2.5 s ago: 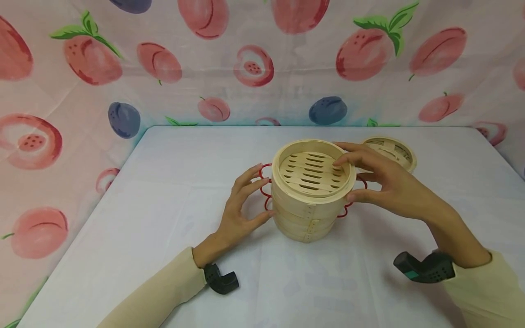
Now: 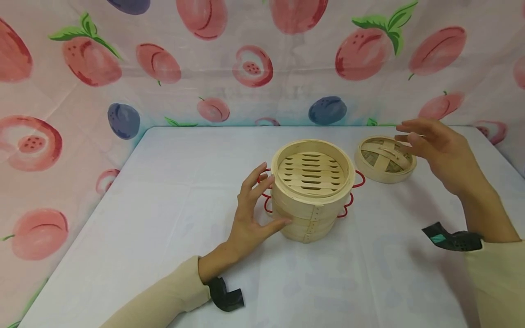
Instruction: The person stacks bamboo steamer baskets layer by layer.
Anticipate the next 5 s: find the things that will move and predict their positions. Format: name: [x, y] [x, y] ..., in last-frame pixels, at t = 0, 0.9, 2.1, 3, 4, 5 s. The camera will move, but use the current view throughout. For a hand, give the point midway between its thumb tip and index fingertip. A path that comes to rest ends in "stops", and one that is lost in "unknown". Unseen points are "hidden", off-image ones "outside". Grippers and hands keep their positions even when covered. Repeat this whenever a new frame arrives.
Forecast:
woven bamboo steamer lid: [386, 159] [386, 159] [385, 158] [391, 136] [382, 130] [359, 141]
right hand: [403, 132] [407, 160] [402, 169] [410, 152] [407, 146] [382, 156]

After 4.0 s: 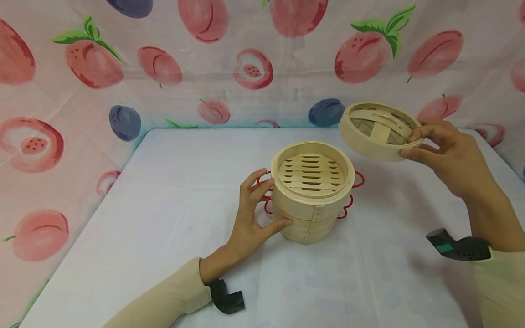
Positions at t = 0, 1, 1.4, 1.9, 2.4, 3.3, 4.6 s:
woven bamboo steamer lid: [380, 130] [357, 140] [347, 144] [338, 148] [330, 150] [318, 156] [314, 161]
right hand: [406, 148] [381, 157] [372, 161] [364, 165] [356, 168] [343, 173] [339, 187]

